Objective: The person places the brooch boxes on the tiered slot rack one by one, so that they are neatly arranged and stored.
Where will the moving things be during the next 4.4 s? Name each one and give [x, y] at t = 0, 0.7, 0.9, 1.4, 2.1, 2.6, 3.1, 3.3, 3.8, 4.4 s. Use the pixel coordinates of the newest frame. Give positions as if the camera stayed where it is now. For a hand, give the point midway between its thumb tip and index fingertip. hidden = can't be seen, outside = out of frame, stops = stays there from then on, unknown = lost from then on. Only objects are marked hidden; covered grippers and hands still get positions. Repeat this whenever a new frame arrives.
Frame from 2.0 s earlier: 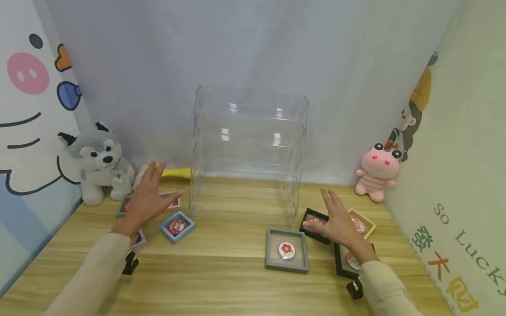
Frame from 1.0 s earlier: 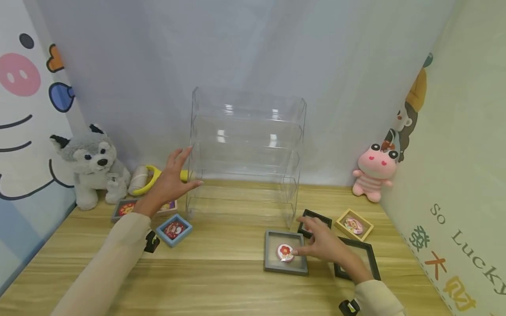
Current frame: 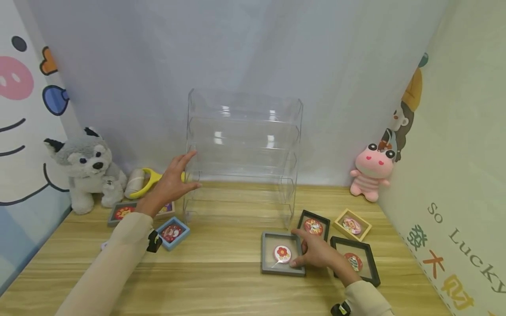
gray brooch box with red flower badge: [283, 254] [283, 256] [283, 256] [283, 254] [280, 234] [281, 189] [269, 146] [257, 133] [239, 116] [225, 120]
right hand: [286, 241] [286, 245] [287, 245] [286, 241] [286, 221] [289, 178] [277, 139] [266, 128] [247, 112] [232, 115]

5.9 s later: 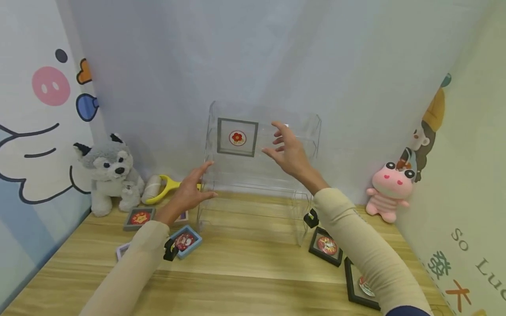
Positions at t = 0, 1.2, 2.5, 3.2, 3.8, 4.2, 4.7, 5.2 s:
right hand: [263, 138] [341, 212] [361, 268] [361, 272] stops

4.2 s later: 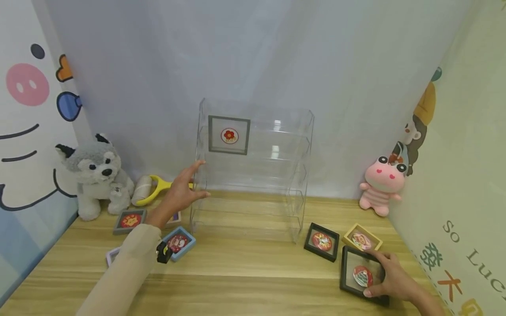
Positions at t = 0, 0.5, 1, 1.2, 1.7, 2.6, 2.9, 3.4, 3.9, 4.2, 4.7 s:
large black brooch box with Christmas tree badge: [364, 276] [361, 284] [360, 285] [359, 282] [354, 263] [332, 178] [318, 154] [295, 131] [287, 124] [284, 124] [281, 124]
right hand: [355, 263] [355, 264] [357, 267] [357, 265] [355, 244] [339, 165] [325, 143] [302, 121] [293, 115] [291, 113] [285, 113]

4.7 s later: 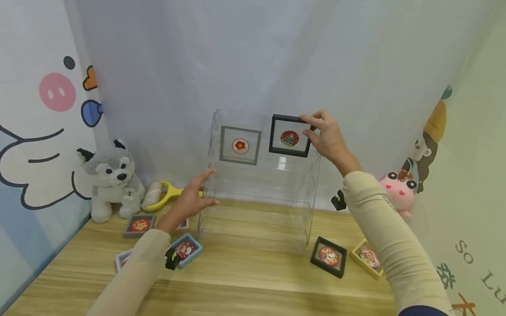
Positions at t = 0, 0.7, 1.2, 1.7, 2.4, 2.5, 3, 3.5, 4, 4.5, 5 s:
large black brooch box with Christmas tree badge: [291, 136] [291, 149] stops
right hand: [296, 126] [295, 139] [296, 141] [299, 140] [318, 152] [322, 159] [334, 201] [331, 234] [327, 250] stops

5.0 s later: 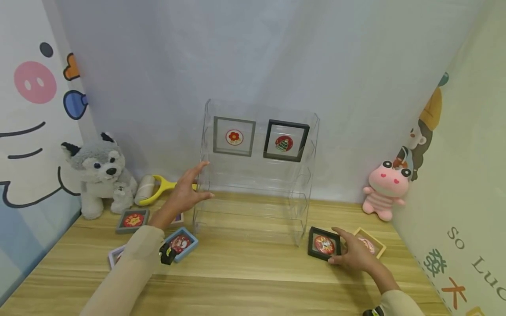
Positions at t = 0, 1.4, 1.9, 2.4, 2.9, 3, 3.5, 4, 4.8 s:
small black brooch box with red-orange badge: [324, 244] [321, 241] [322, 239] [324, 236] [326, 236] [327, 235] [340, 212] [344, 185] [305, 164]
right hand: [323, 238] [318, 235] [318, 237] [321, 234] [325, 231] [327, 230] [341, 209] [345, 183] [308, 161]

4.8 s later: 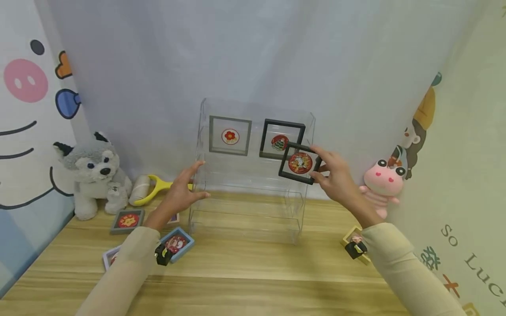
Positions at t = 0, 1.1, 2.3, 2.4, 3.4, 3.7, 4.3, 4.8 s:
small black brooch box with red-orange badge: [300, 163] [243, 163] [228, 166] stops
right hand: [304, 160] [247, 158] [234, 160] [236, 160] [310, 168] [331, 186] [353, 217] [354, 234]

